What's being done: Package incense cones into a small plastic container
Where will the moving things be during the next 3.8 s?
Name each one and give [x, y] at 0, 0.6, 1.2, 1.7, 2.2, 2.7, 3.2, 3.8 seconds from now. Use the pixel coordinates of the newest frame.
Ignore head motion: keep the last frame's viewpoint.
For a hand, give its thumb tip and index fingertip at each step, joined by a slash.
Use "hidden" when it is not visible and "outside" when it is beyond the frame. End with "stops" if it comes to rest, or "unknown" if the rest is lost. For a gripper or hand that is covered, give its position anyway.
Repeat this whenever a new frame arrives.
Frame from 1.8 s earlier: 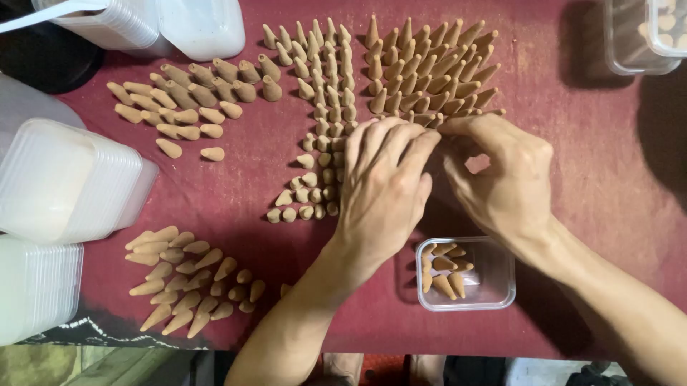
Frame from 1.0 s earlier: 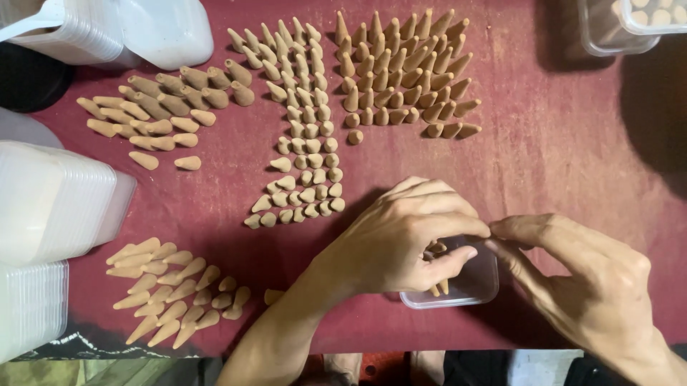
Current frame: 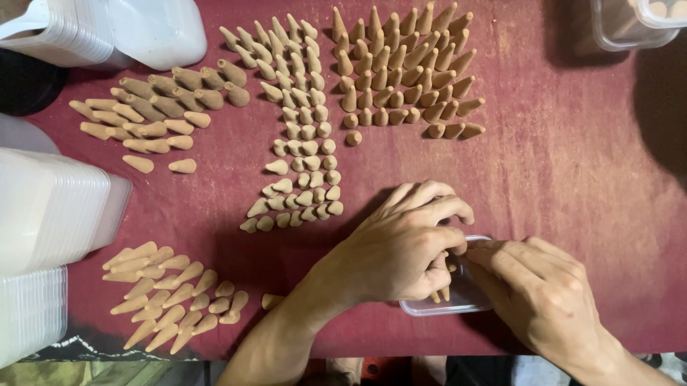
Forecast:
brown incense cone: [454, 131] [454, 131] [454, 131] [457, 130] [494, 232] [431, 285] [449, 321] [467, 351]
left hand: [437, 260]/[452, 257] [439, 260]/[450, 259] [463, 208]/[473, 161] [463, 216]/[466, 172] [477, 277]/[470, 179] [439, 289]/[441, 254] [460, 315]/[466, 293] [462, 359]/[478, 326]
right hand: [476, 265]/[480, 268] [473, 263]/[466, 248] [481, 168]/[496, 152] [453, 131]/[469, 128] [488, 246]/[497, 224] [449, 291]/[455, 283] [467, 332]/[478, 319] [490, 362]/[487, 346]

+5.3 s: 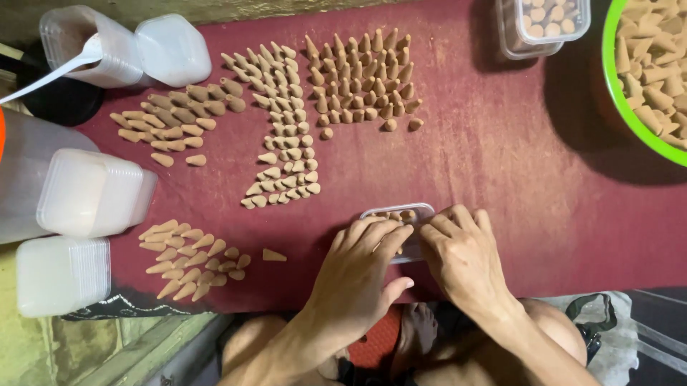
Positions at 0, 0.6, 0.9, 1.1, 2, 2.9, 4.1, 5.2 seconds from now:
brown incense cone: hidden hidden hidden hidden hidden [395, 170] [413, 226] hidden
left hand: [413, 284]/[410, 228] [369, 229]/[358, 196] [374, 180]/[358, 143] [361, 136]/[352, 111] [380, 125]/[385, 104] [394, 185]/[406, 160] [395, 274]/[402, 252] [388, 194]/[385, 169]
right hand: [425, 244]/[421, 234] [412, 233]/[422, 219] [406, 156]/[403, 144] [397, 120]/[400, 112] [392, 109]/[395, 103] [402, 171]/[410, 160] [427, 251]/[427, 246] [413, 176]/[416, 166]

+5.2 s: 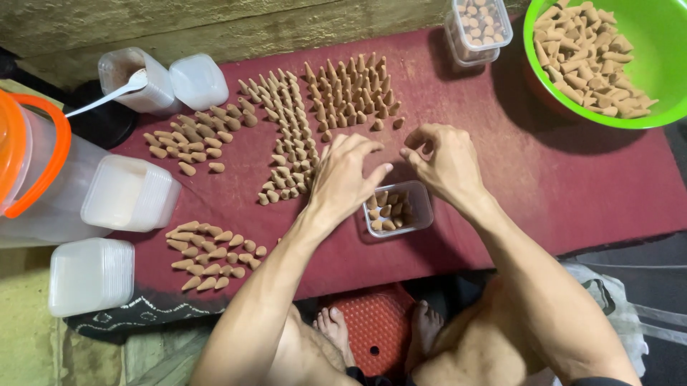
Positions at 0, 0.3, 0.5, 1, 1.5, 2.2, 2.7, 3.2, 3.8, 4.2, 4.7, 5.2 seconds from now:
brown incense cone: hidden hidden hidden hidden hidden [389, 124] [400, 151] [416, 181] [409, 187] hidden hidden hidden
left hand: [387, 170]/[381, 151] [364, 142]/[356, 120] [367, 140]/[359, 118] [357, 145]/[356, 113] [355, 146]/[358, 112] [382, 159]/[380, 112] [399, 169]/[402, 137] [408, 193]/[416, 168] [400, 202]/[404, 191] [399, 199]/[396, 194] [399, 195]/[400, 191] [401, 199]/[405, 189]
right hand: [405, 154]/[406, 146] [386, 132]/[387, 122] [382, 127]/[379, 118] [370, 119]/[363, 112] [366, 111]/[364, 113] [391, 126]/[390, 117] [402, 149]/[404, 143] [423, 184]/[420, 179] [419, 197]/[417, 190] [420, 197]/[419, 192] [419, 202]/[421, 195] [419, 204]/[418, 198]

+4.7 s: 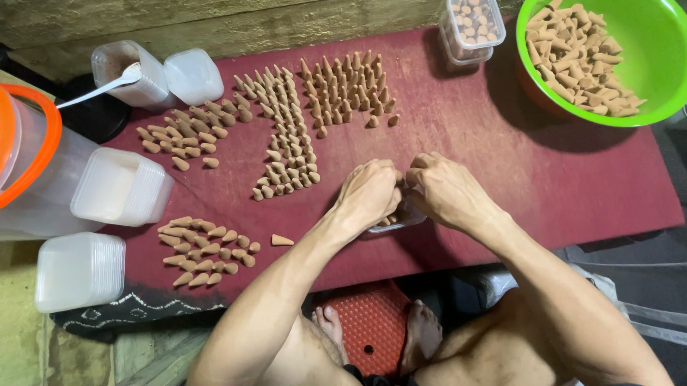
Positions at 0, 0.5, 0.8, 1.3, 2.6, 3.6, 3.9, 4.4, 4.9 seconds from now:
brown incense cone: hidden hidden hidden hidden hidden hidden [395, 108] [416, 159] [415, 189]
left hand: [395, 192]/[396, 188] [397, 195]/[401, 186] [397, 194]/[402, 188] [393, 201]/[404, 187] [372, 147]/[368, 118] [387, 146]/[383, 103] [393, 143]/[391, 100] [416, 179]/[421, 151] [402, 212]/[403, 198]
right hand: [415, 198]/[416, 192] [415, 201]/[414, 195] [418, 201]/[416, 196] [418, 201]/[412, 196] [392, 125]/[387, 113] [392, 105]/[389, 101] [395, 105]/[399, 102] [422, 156]/[424, 151] [419, 204]/[419, 203]

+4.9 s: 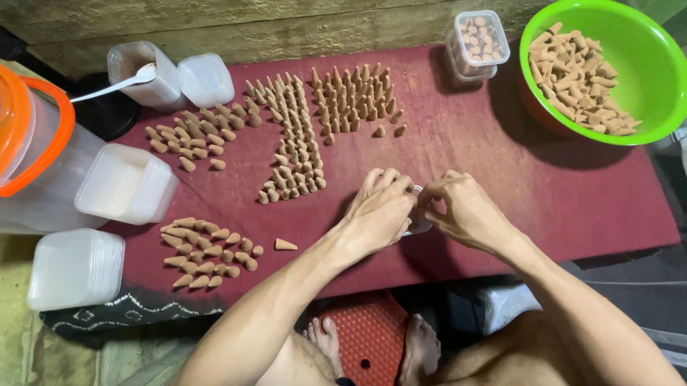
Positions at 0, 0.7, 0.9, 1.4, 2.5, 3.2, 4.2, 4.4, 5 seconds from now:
left hand: [407, 222]/[407, 209] [404, 214]/[405, 210] [402, 216]/[406, 209] [404, 214]/[406, 206] [393, 211]/[393, 204] [391, 211]/[396, 203] [393, 216]/[393, 213] stops
right hand: [425, 214]/[425, 213] [422, 222]/[423, 219] [423, 223]/[422, 221] [424, 224]/[423, 222] [418, 211]/[418, 205] [412, 214]/[411, 209] [409, 216]/[409, 210] [411, 211]/[410, 207] [410, 231]/[414, 229]

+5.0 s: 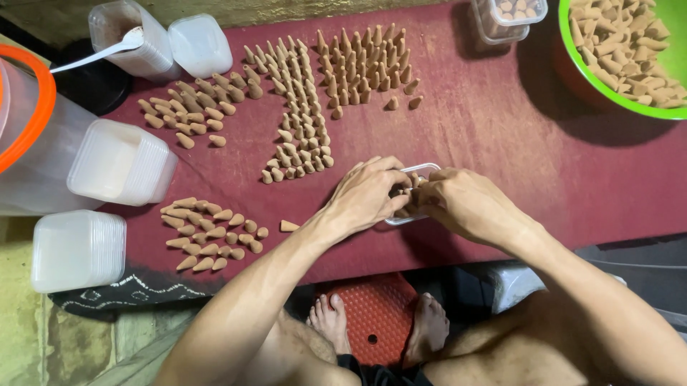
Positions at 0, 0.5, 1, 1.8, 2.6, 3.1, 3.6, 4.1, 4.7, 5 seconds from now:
left hand: [406, 199]/[407, 192] [415, 209]/[410, 188] [411, 205]/[410, 186] [404, 197]/[403, 193] [403, 197]/[405, 187] [401, 196]/[406, 185] [400, 194]/[407, 183] [401, 200]/[412, 180] [393, 200]/[400, 182] [394, 199]/[397, 189]
right hand: [424, 213]/[428, 211] [433, 208]/[437, 208] [437, 197]/[436, 194] [441, 192]/[439, 186] [442, 184]/[438, 179] [441, 186]/[436, 176] [437, 189]/[433, 178] [440, 186]/[434, 179] [412, 195]/[411, 185] [412, 198]/[411, 191]

